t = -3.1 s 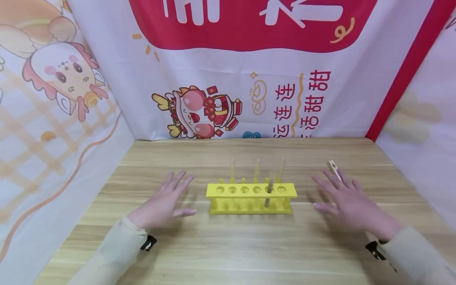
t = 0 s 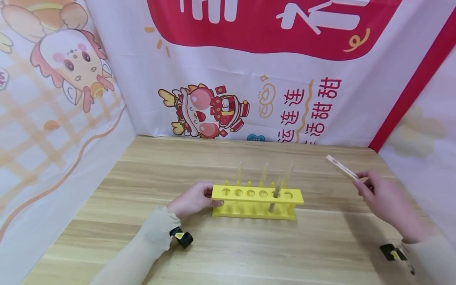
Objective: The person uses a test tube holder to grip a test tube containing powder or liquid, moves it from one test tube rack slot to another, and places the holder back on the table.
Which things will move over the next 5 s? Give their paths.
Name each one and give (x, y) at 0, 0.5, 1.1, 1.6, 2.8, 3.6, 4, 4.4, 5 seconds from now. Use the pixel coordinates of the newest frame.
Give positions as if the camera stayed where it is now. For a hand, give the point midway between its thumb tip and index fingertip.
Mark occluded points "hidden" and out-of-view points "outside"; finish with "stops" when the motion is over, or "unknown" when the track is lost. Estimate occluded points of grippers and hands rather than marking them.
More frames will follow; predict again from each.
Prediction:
wooden test tube holder: (350, 173) (335, 182) (311, 176) (304, 172) (299, 178) (295, 189) stops
right hand: (350, 179) (338, 190) (317, 182) (311, 179) (303, 187) (299, 196) stops

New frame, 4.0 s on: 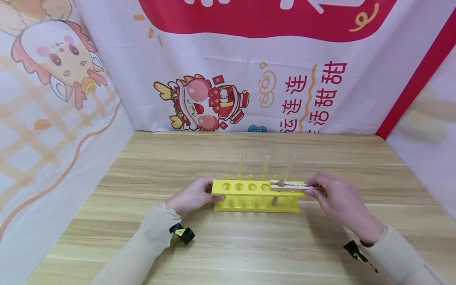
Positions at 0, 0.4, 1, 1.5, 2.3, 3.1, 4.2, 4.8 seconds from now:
wooden test tube holder: (296, 186) (296, 185) (296, 185) (297, 185) (299, 182) (306, 169) (306, 155) (292, 157)
glass test tube with brown powder: (281, 185) (280, 184) (280, 185) (280, 184) (282, 181) (287, 169) (286, 155) (273, 158)
right hand: (301, 190) (300, 189) (300, 189) (301, 188) (303, 185) (311, 174) (315, 158) (301, 161)

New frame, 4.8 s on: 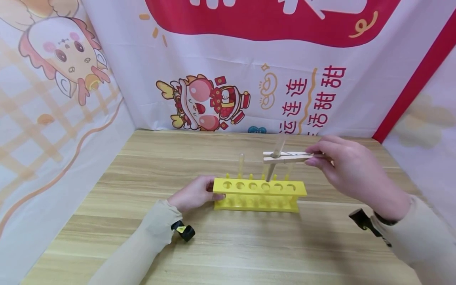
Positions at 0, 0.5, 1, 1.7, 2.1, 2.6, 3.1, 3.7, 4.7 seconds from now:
wooden test tube holder: (294, 157) (292, 157) (291, 158) (290, 161) (289, 164) (287, 168) (286, 172) (284, 177) (282, 181)
glass test tube with brown powder: (275, 158) (273, 158) (272, 159) (272, 162) (271, 165) (270, 169) (268, 173) (267, 179) (266, 182)
right hand: (302, 161) (299, 161) (298, 162) (297, 164) (296, 167) (293, 172) (291, 175) (289, 179) (286, 182)

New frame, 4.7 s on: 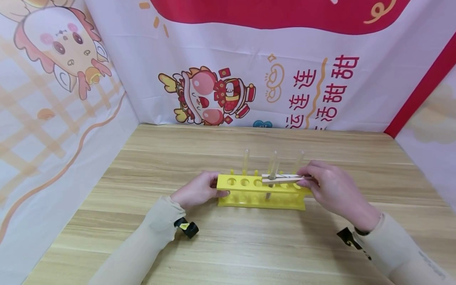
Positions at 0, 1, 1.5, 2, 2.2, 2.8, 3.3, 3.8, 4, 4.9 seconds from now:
wooden test tube holder: (289, 179) (288, 179) (288, 179) (288, 179) (289, 180) (290, 178) (291, 175) (293, 169) (293, 167) (301, 155)
right hand: (294, 180) (293, 181) (293, 182) (293, 181) (294, 181) (295, 180) (296, 178) (299, 174) (300, 171) (307, 160)

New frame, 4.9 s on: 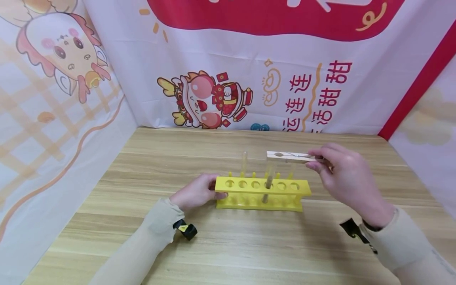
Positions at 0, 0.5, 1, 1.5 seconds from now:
wooden test tube holder: (297, 157) (311, 148) (333, 140) (353, 143)
right hand: (303, 161) (316, 154) (336, 148) (353, 150)

